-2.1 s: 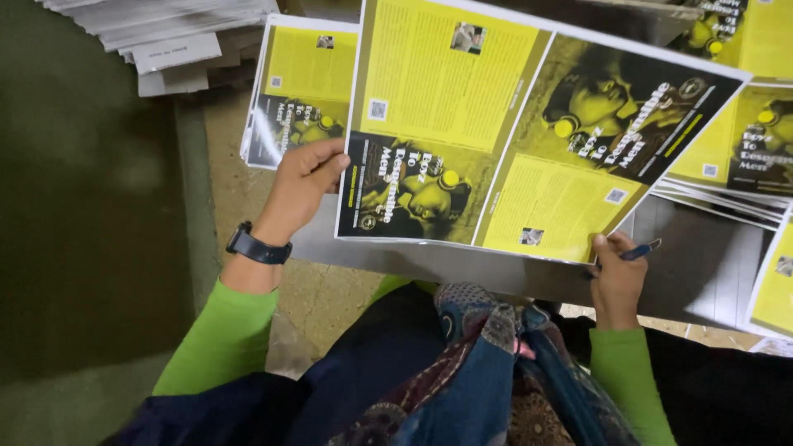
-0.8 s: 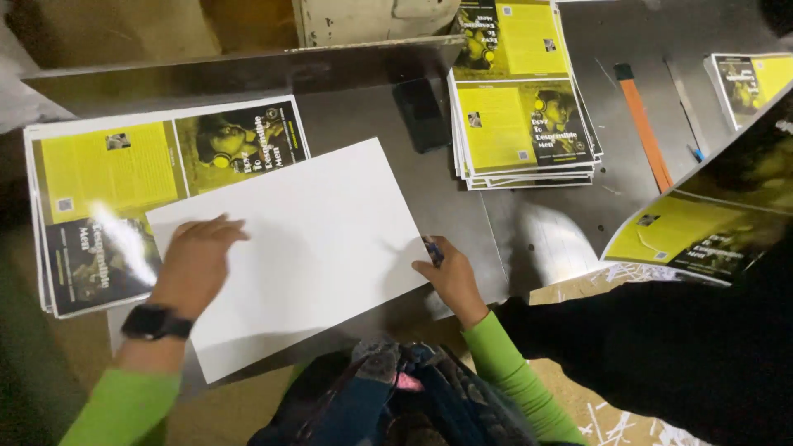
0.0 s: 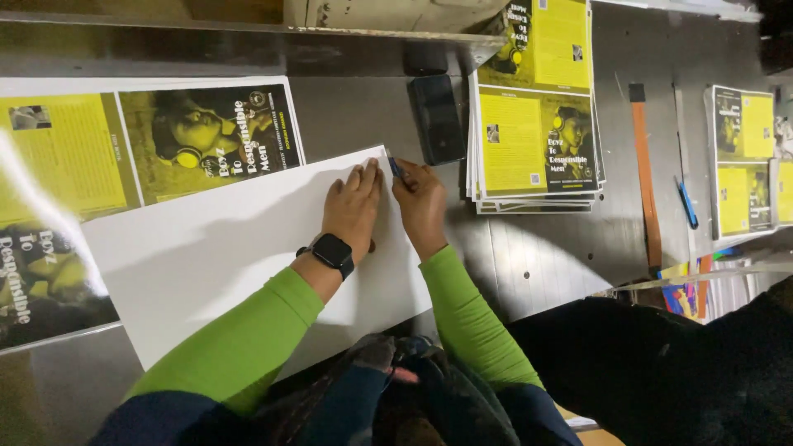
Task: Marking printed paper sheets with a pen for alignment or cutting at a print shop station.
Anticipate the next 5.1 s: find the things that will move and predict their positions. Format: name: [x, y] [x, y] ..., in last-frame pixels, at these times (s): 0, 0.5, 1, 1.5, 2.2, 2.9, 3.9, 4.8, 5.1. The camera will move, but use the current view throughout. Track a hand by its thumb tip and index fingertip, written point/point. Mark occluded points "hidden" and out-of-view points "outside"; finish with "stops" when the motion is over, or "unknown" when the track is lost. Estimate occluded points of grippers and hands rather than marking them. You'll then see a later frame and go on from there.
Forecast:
blue pen-like cutter: [398, 170] [396, 165] [396, 167] [394, 165] [399, 185] [412, 229] [434, 294] [458, 320] [451, 317]
left hand: [367, 220]/[379, 174] [371, 215]/[380, 177] [367, 214]/[377, 181] [369, 208]/[380, 176] [367, 212]/[379, 175] [363, 220]/[378, 172] [390, 251]/[376, 163] [371, 204]/[345, 142] [362, 203]/[335, 165]
right hand: [398, 183]/[396, 164] [399, 177]/[396, 158] [400, 176]/[395, 159] [399, 175]/[395, 157] [406, 195]/[400, 178] [420, 241]/[414, 226] [438, 307]/[433, 286] [458, 330]/[457, 317] [434, 320]/[439, 307]

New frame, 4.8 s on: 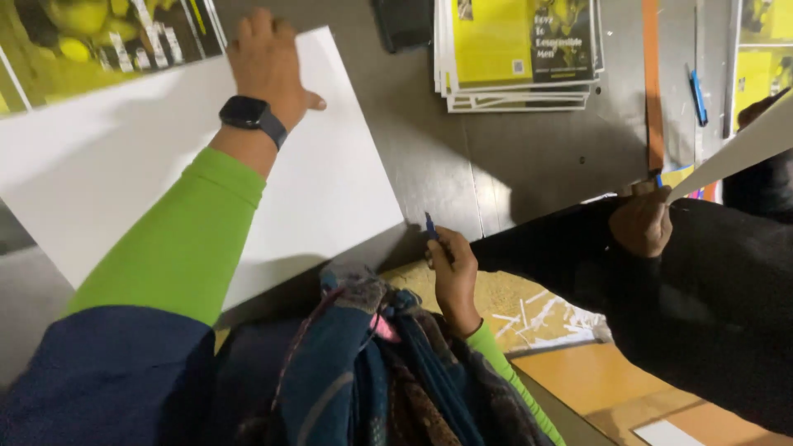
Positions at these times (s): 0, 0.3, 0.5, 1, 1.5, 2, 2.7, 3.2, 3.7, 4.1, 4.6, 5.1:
yellow and black printed cover sheet with white back: [204, 171] [205, 193] [212, 187] [232, 196] [231, 224] [144, 101] [247, 156] [221, 127] stops
blue pen-like cutter: [431, 232] [425, 229] [419, 232] [416, 149] [476, 106] [503, 218] [468, 264] [309, 6] outside outside [317, 0] [341, 61]
left hand: [328, 109]/[285, 30] [317, 108]/[281, 63] [315, 91]/[298, 64] [332, 105]/[330, 86] [345, 137]/[349, 118] [359, 138]/[373, 113] [360, 130]/[371, 98] [288, 87]/[297, 17] [287, 76]/[295, 16] [290, 75]/[297, 15] [290, 78]/[297, 14] [291, 90]/[297, 13]
right hand: [432, 242]/[431, 228] [406, 233]/[412, 220] [400, 237]/[404, 231] [386, 158]/[392, 157] [451, 83]/[456, 83] [474, 231]/[480, 232] [468, 275]/[455, 244] [315, 30]/[316, 7] [317, 5]/outside [316, 1]/outside [327, 18]/[319, 0] [349, 78]/[342, 62]

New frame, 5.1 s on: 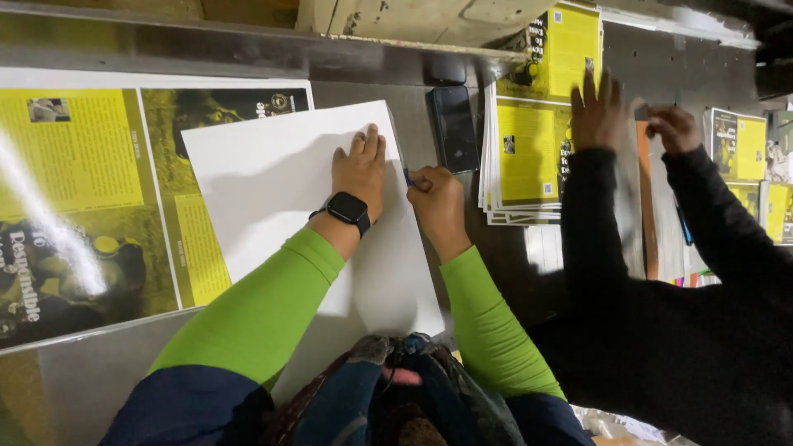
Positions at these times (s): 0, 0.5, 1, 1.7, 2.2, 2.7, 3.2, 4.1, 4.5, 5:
yellow and black printed cover sheet with white back: [322, 242] [322, 242] [322, 242] [322, 242] [322, 242] [351, 273] [378, 292] [473, 332] outside outside
blue pen-like cutter: [409, 178] [423, 235] [438, 287] [457, 347] [463, 357] [454, 235] [473, 181] [520, 394] [506, 379] [488, 375]
left hand: [364, 197]/[380, 140] [394, 228]/[380, 140] [396, 229]/[383, 133] [396, 227]/[379, 137] [390, 210]/[372, 128] [376, 141]/[370, 126] [417, 142]/[408, 139] [415, 134]/[396, 153] unknown
right hand: [413, 192]/[410, 179] [426, 245]/[424, 232] [442, 298]/[437, 283] [455, 354]/[451, 338] [459, 359]/[459, 342] [438, 235]/[443, 225] [445, 180]/[451, 181] [508, 410]/[520, 388] [490, 379]/[479, 351] [448, 393]/[449, 370]

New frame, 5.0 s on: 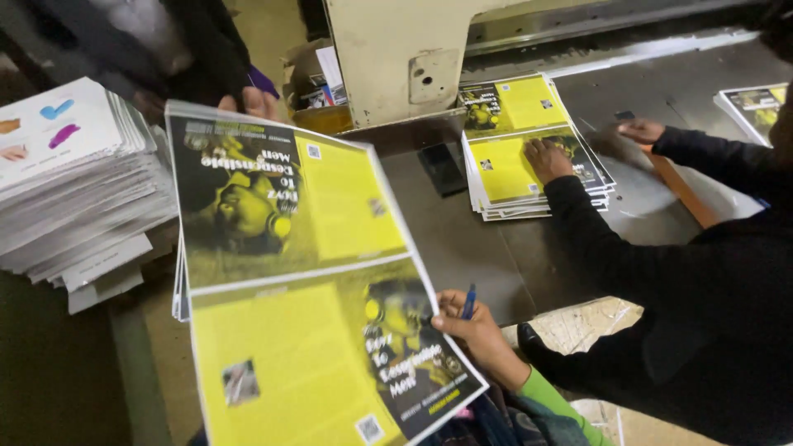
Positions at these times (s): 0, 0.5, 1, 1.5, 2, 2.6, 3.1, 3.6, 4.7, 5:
yellow and black printed cover sheet with white back: [310, 275] [395, 223] [395, 270] [475, 234] [489, 201] [535, 169] [548, 148] [521, 143] stops
blue pen-like cutter: [468, 305] [490, 295] [517, 283] [551, 330] [541, 307] [572, 273] [579, 226] [562, 222] [378, 244] [373, 236]
left hand: [202, 170]/[252, 170] [320, 240]/[321, 207] [325, 219]/[335, 194] [288, 268]/[292, 248] [301, 301]/[306, 286] [307, 290]/[301, 266] [298, 280]/[306, 268] [297, 282]/[302, 275] [318, 284]/[310, 274] [288, 275]/[286, 267]
right hand: [434, 319]/[434, 303] [464, 296]/[474, 284] [482, 282]/[497, 285] [523, 330]/[520, 319] [525, 293]/[528, 296] [554, 255]/[559, 263] [555, 201]/[574, 215] [543, 213]/[542, 223] [364, 258]/[363, 238] [353, 245]/[345, 238]

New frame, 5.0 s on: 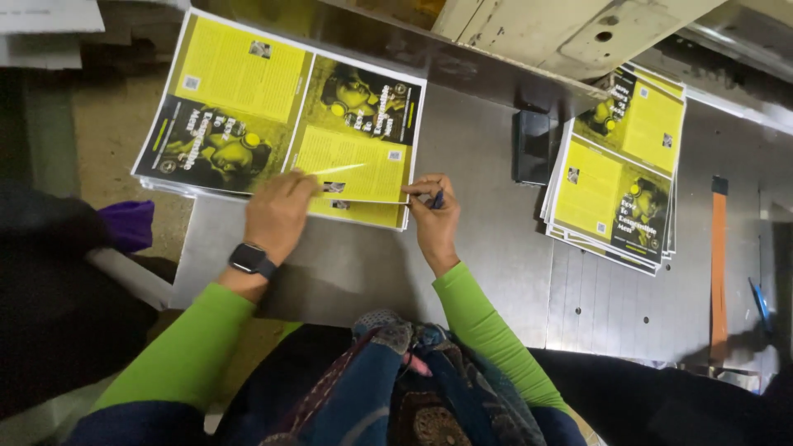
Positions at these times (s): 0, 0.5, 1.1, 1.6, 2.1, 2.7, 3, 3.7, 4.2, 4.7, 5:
yellow and black printed cover sheet with white back: [297, 121] [307, 174] [355, 217] [355, 217] [355, 217] [355, 217] [355, 217] [355, 217] [355, 217] [350, 238] [373, 256]
blue pen-like cutter: [436, 201] [482, 263] [504, 270] [473, 180] [473, 181] [473, 190] [475, 225] [476, 301] [475, 339] [499, 336] [483, 337]
left hand: [314, 193]/[315, 184] [355, 104]/[376, 90] [436, 239]/[460, 190] [443, 213]/[462, 185] [444, 214]/[460, 190] [444, 214]/[462, 187] [441, 216]/[463, 185] [448, 260]/[461, 178] [447, 257]/[459, 177] [429, 188]/[422, 169] [436, 195]/[433, 179]
right hand: [406, 197]/[404, 187] [447, 253]/[456, 246] [493, 279]/[501, 262] [472, 192]/[475, 178] [473, 193]/[476, 179] [474, 202]/[474, 191] [478, 237]/[477, 227] [477, 313]/[479, 297] [476, 353]/[476, 335] [482, 333]/[489, 323] [459, 333]/[469, 332]

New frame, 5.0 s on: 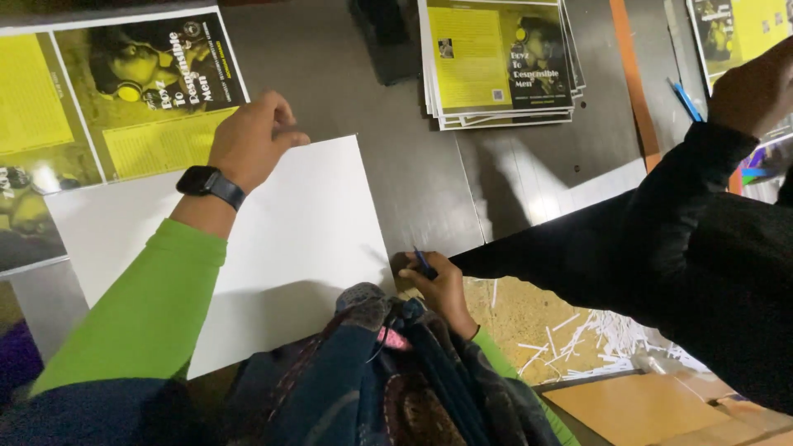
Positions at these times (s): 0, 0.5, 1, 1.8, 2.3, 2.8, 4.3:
yellow and black printed cover sheet with white back: [235, 254] [240, 261] [247, 232] [251, 270] [211, 148] [282, 188] [261, 164]
blue pen-like cutter: [423, 263] [418, 280] [431, 223] [468, 132] [506, 218] [493, 296] [325, 49]
left hand: [301, 144]/[289, 126] [312, 167]/[301, 147] [316, 135]/[304, 113] [343, 182]/[343, 164] [363, 171]/[344, 171] [390, 199]/[409, 190] [336, 156]/[320, 71]
right hand: [397, 271]/[408, 265] [390, 287]/[395, 281] [403, 233]/[408, 229] [428, 134]/[432, 131] [471, 220]/[474, 217] [484, 310]/[495, 277] [329, 64]/[321, 45]

